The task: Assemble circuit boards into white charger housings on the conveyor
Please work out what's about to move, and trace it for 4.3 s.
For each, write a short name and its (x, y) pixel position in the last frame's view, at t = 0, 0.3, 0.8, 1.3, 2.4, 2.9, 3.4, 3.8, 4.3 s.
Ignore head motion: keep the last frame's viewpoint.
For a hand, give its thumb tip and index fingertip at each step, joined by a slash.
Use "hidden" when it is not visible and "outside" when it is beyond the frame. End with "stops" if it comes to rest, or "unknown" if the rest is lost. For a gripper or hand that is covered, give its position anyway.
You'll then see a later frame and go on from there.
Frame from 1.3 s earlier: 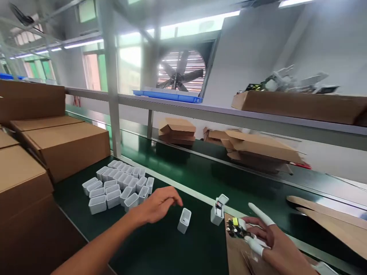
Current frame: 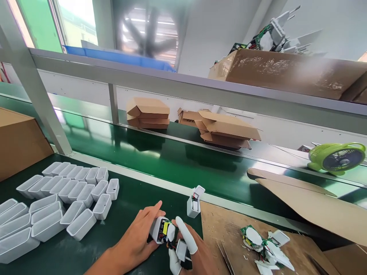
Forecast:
white charger housing: (157, 229) (157, 230) (157, 230) (163, 236) hidden hidden hidden (164, 229) (164, 229)
circuit board with plug cap: (167, 231) (167, 231) (166, 232) (166, 234) hidden hidden hidden (167, 221) (166, 223)
left hand: (156, 235)/(161, 204) (159, 236)/(162, 203) (158, 236)/(163, 204) (162, 247)/(167, 211) unknown
right hand: (181, 252)/(174, 218) (180, 250)/(175, 217) (181, 248)/(171, 215) (174, 244)/(167, 228) unknown

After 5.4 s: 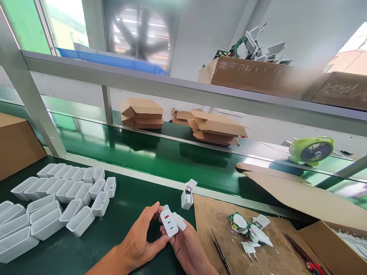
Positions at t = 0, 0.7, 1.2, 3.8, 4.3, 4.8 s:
white charger housing: (169, 222) (166, 219) (162, 213) (181, 199) stops
circuit board with plug cap: (167, 218) (166, 213) (164, 207) (183, 192) stops
circuit board with plug cap: hidden hidden hidden (247, 211) (228, 204) (240, 237)
left hand: (164, 233)/(158, 205) (160, 228)/(159, 199) (168, 230)/(164, 216) unknown
right hand: (174, 216)/(167, 214) (167, 229)/(162, 216) (170, 225)/(171, 204) (246, 208)/(249, 202) (241, 213)/(241, 206) (232, 256)/(222, 222)

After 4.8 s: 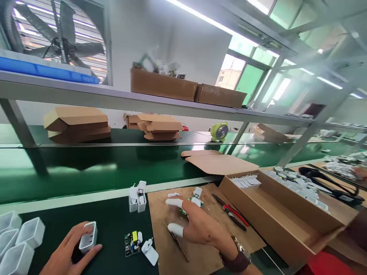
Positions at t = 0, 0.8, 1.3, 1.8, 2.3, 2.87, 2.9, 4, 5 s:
circuit board with plug cap: (134, 243) (126, 218) (120, 223) (116, 229) (115, 229) (113, 229) (113, 229) (113, 230) (116, 231)
right hand: (172, 226)/(164, 202) (131, 234)/(124, 210) (131, 232)/(124, 210) (129, 239)/(121, 214) (128, 239)/(119, 215) (125, 239)/(114, 217) (126, 239)/(114, 217) (128, 239)/(118, 214) (127, 241)/(113, 221)

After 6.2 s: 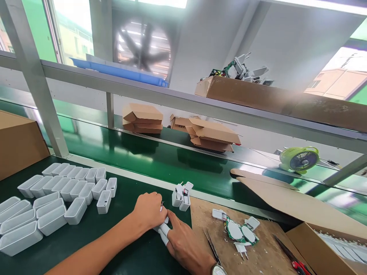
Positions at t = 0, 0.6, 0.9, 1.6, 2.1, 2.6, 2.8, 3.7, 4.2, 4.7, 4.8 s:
white charger housing: (160, 224) (159, 213) (157, 220) (159, 219) (159, 221) (165, 221) (161, 217) (165, 222) (167, 218) (159, 220) (159, 206)
circuit board with plug cap: (163, 217) (163, 208) (160, 214) (162, 213) (161, 216) (165, 215) (164, 211) (164, 216) (170, 211) (161, 213) (159, 201)
left hand: (162, 206)/(160, 211) (141, 196)/(147, 203) (143, 197)/(149, 203) (153, 219)/(158, 205) (156, 227)/(162, 206) (157, 230)/(167, 213) (155, 224)/(159, 203) (159, 232)/(156, 206) (159, 230)/(151, 197) (160, 225)/(161, 198) (161, 211)/(164, 188)
right hand: (173, 237)/(160, 227) (165, 222)/(156, 213) (162, 226)/(154, 218) (167, 228)/(158, 216) (167, 228)/(161, 212) (174, 233)/(160, 214) (170, 224)/(160, 211) (171, 219)/(162, 217) (175, 228)/(165, 213) (180, 228)/(174, 213) (194, 218)/(192, 201)

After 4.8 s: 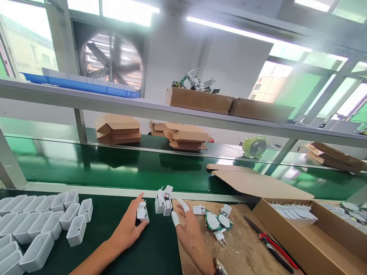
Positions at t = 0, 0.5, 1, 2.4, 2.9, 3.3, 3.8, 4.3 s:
white charger housing: (142, 215) (151, 203) stops
circuit board with plug cap: (142, 209) (152, 196) stops
circuit board with plug cap: (212, 222) (212, 220) (208, 212) (151, 219) (149, 221) (143, 226) stops
white charger housing: (76, 230) (76, 230) (77, 228) (128, 226) (134, 237) (131, 235) stops
left hand: (143, 219)/(144, 195) (140, 215)/(140, 191) (72, 233)/(72, 232) (125, 239)/(129, 204) (133, 249)/(139, 220) (132, 241)/(139, 214) (131, 239)/(140, 217) (135, 241)/(141, 217)
right hand: (175, 217)/(172, 201) (210, 226)/(204, 218) (202, 218)/(203, 211) (154, 228)/(154, 208) (156, 232)/(155, 211) (152, 241)/(148, 216) (151, 241)/(146, 212) (150, 241)/(144, 214)

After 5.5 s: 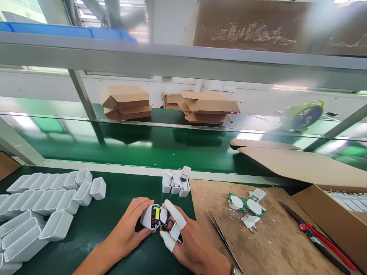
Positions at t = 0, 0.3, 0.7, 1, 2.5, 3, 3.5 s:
circuit board with plug cap: (159, 217) (160, 216) (159, 216) (158, 215) hidden hidden (160, 208)
white charger housing: (148, 217) (148, 217) (148, 216) (147, 216) hidden hidden (156, 221)

